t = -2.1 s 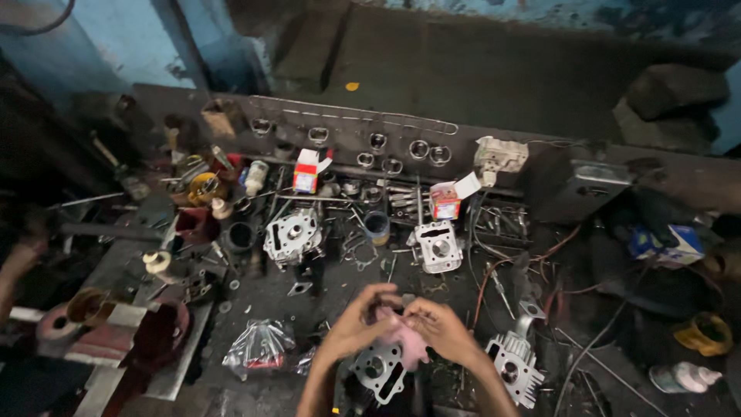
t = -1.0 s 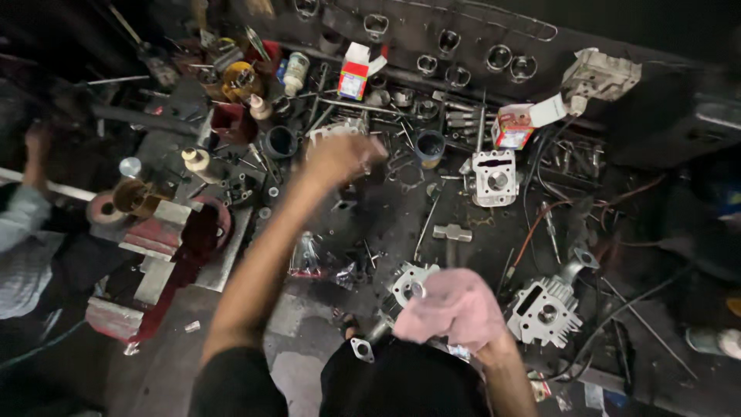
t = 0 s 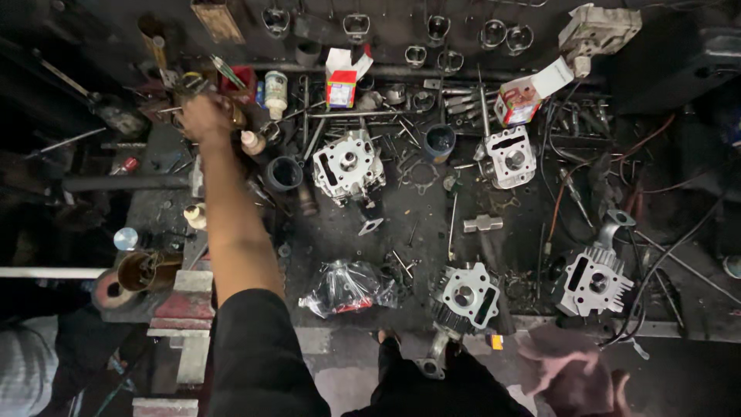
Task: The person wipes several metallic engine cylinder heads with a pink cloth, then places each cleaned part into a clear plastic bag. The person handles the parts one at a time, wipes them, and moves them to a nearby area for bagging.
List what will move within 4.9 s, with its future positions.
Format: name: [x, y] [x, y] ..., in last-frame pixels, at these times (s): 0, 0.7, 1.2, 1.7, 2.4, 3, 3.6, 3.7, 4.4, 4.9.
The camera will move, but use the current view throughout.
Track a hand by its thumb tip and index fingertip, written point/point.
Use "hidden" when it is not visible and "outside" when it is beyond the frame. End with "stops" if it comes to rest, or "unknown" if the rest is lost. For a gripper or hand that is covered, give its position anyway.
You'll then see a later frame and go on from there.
pink cloth: [570, 368] [551, 249] [579, 255] [543, 311] [547, 321] [535, 326] [516, 325] [511, 325] [503, 325] [496, 327]
thin metal engine valve: hidden [573, 238] [585, 263] hidden hidden [342, 162] [328, 159] [327, 155] hidden hidden
left hand: [224, 106]/[216, 101] [558, 254]/[555, 257] [619, 323]/[628, 326] [545, 338]/[548, 310] [351, 197]/[344, 178] [346, 165]/[325, 146] [335, 161]/[324, 146] [337, 157]/[327, 145] [349, 168]/[354, 160] [362, 167]/[348, 142]
right hand: [605, 376]/[558, 331] [574, 256]/[553, 233] [578, 273]/[570, 251] [533, 301]/[512, 293] [555, 310]/[537, 299] [548, 316]/[536, 310] [529, 318]/[515, 313] [522, 318]/[511, 316] [513, 320]/[501, 320] [504, 324]/[492, 321]

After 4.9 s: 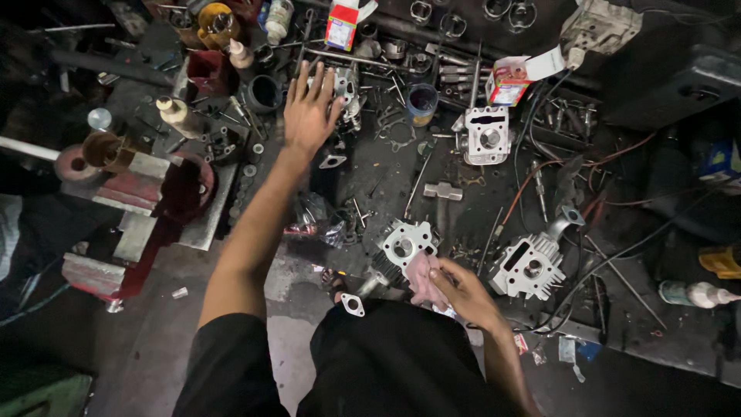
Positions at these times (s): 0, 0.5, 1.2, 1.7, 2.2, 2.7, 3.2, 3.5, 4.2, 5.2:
pink cloth: [424, 279] [416, 275] [403, 275] [419, 302] [442, 306] [469, 303] [452, 278] [489, 277] [442, 325] [425, 210]
silver cylinder head with dark intake pipe: [333, 97] [333, 97] [333, 97] [335, 105] [340, 98] [357, 129] [353, 140] [345, 138] stops
left hand: [339, 101]/[330, 71] [341, 104]/[330, 70] [338, 95]/[340, 62] [337, 91]/[327, 70] [359, 136]/[333, 69] [362, 170]/[364, 100] [351, 135]/[357, 101] [235, 4]/outside outside [455, 243]/[457, 238]
right hand: [431, 277]/[422, 274] [420, 271]/[412, 264] [407, 269]/[401, 264] [423, 271]/[422, 278] [466, 275]/[457, 277] [496, 281]/[494, 289] [487, 248]/[467, 250] [503, 261]/[477, 256] [437, 279]/[426, 273] [452, 228]/[443, 223]

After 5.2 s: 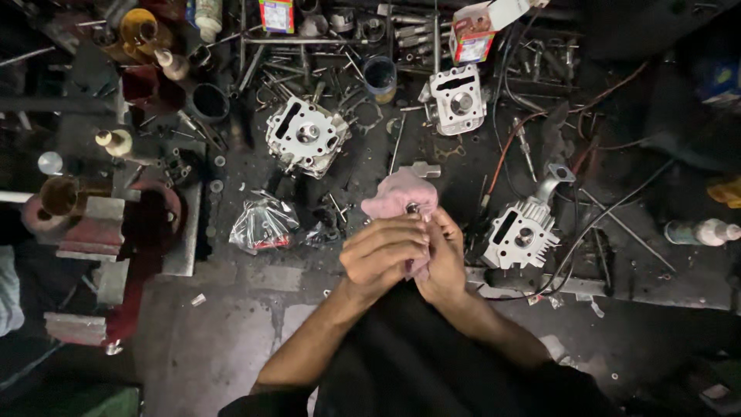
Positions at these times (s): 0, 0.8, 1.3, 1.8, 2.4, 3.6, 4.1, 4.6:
pink cloth: [403, 199] [402, 232] [450, 167] stops
thin metal engine valve: [412, 210] [368, 208] [342, 207] [319, 128] [309, 129] hidden hidden hidden
left hand: [424, 249]/[424, 246] [387, 235]/[393, 218] [353, 214]/[354, 194] [271, 185]/[261, 168] [285, 192]/[263, 181] [286, 191]/[264, 176] [274, 178]/[263, 165] [270, 150]/[286, 147]
right hand: [430, 219]/[419, 215] [403, 237]/[396, 225] [373, 218]/[366, 176] [323, 133]/[327, 121] [307, 120]/[319, 118] [326, 146]/[312, 139] [321, 148]/[310, 123] [323, 145]/[310, 119]

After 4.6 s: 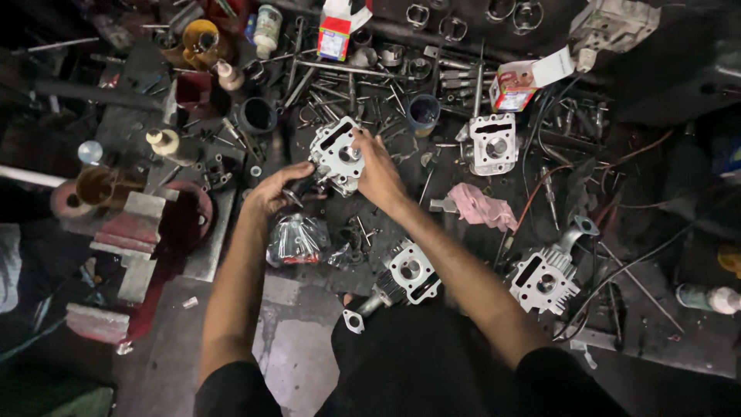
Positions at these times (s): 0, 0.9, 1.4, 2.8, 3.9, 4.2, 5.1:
silver cylinder head with dark intake pipe: [339, 155] [340, 154] [341, 155] [341, 155] [375, 158] [384, 183] [380, 182]
left hand: [310, 167]/[322, 166] [313, 170]/[324, 159] [315, 168]/[326, 163] [316, 168]/[324, 162] [324, 132]/[309, 108] [354, 154]/[335, 135] [362, 205]/[361, 200]
right hand: [361, 169]/[355, 144] [368, 171]/[347, 154] [369, 177]/[345, 158] [347, 162]/[349, 152] [376, 201]/[382, 206] [373, 209]/[372, 207] [388, 197]/[378, 181]

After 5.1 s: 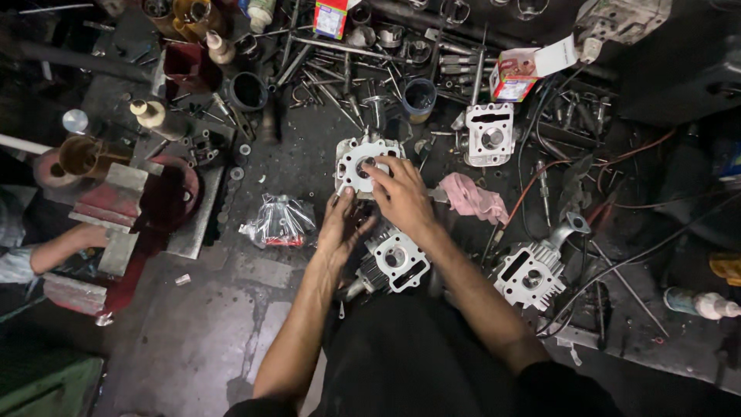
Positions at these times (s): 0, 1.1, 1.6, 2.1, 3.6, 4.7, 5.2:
thin metal engine valve: hidden hidden hidden hidden hidden [493, 191] [509, 209]
left hand: [348, 191]/[349, 186] [347, 188]/[346, 184] [349, 189]/[348, 186] [348, 187]/[348, 183] [349, 191]/[349, 187] [426, 217]/[416, 182] [463, 190]/[456, 180]
right hand: [374, 184]/[364, 166] [370, 183]/[365, 165] [366, 187]/[365, 168] [367, 192]/[365, 169] [362, 182]/[365, 177] [511, 191]/[541, 179] [525, 213]/[522, 208]

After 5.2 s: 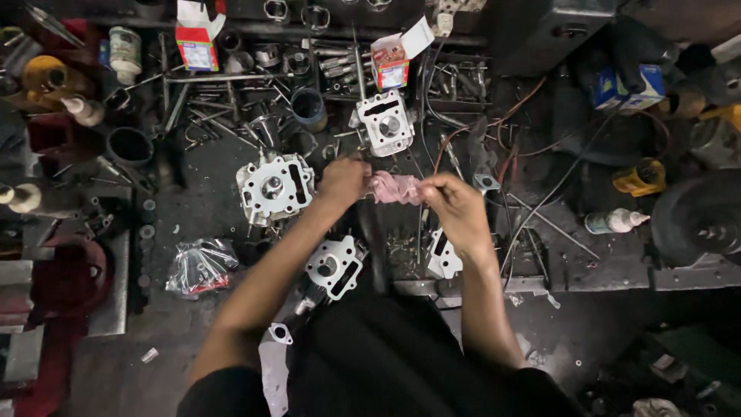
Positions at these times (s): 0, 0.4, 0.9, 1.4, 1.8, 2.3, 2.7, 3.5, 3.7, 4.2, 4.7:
pink cloth: [396, 188] [366, 204] [336, 221] [261, 190] [332, 203] [210, 162] [161, 159] stops
silver cylinder head with dark intake pipe: [276, 189] [276, 189] [276, 189] [276, 189] [276, 189] [276, 189] [276, 189] [263, 189] stops
thin metal engine valve: [408, 189] [368, 193] [330, 211] [329, 222] [329, 231] [318, 216] [301, 203] [273, 182] hidden hidden hidden
left hand: [378, 182]/[369, 175] [355, 229]/[359, 237] [330, 214]/[314, 219] [261, 175]/[259, 149] [334, 216]/[336, 193] [195, 173]/[205, 165] [243, 201]/[222, 195] [266, 217]/[271, 214] stops
right hand: [423, 189]/[419, 185] [389, 224]/[383, 219] [366, 234]/[354, 241] [395, 273]/[403, 270] [350, 246]/[348, 256] [344, 230]/[342, 232] [293, 168]/[282, 149] [261, 187]/[267, 181] [280, 196]/[269, 187] [283, 203]/[271, 194] [285, 202]/[269, 184]

